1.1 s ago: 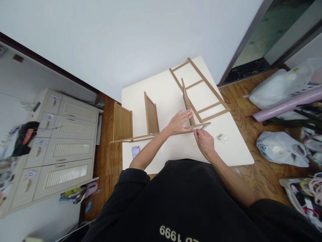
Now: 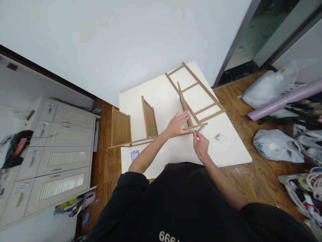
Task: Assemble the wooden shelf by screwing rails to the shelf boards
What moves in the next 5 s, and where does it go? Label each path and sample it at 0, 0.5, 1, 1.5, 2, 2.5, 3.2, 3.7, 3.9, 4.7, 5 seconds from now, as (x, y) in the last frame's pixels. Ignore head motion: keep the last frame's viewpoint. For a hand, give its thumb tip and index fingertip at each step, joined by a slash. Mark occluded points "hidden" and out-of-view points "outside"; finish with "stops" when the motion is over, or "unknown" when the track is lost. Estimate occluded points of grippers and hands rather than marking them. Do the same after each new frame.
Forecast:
left hand: (190, 130)/(191, 115) (191, 129)/(192, 115) (190, 125)/(191, 115) (188, 123)/(191, 115) (184, 119)/(194, 113) (186, 132)/(192, 112) (189, 131)/(193, 111) stops
right hand: (194, 132)/(193, 130) (194, 132)/(192, 131) (193, 130)/(189, 132) (193, 128)/(191, 131) (194, 128)/(190, 132) (195, 128)/(190, 131) (195, 126)/(189, 132) (193, 129)/(199, 131) (196, 126)/(195, 128) (194, 130)/(195, 131) (195, 130)/(195, 132)

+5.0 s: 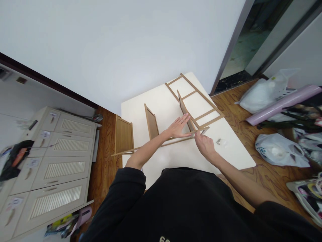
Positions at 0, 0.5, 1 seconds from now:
left hand: (191, 135)/(191, 115) (191, 135)/(189, 115) (198, 124)/(188, 120)
right hand: (196, 135)/(197, 136) (196, 137)/(196, 138) (219, 150)/(214, 150)

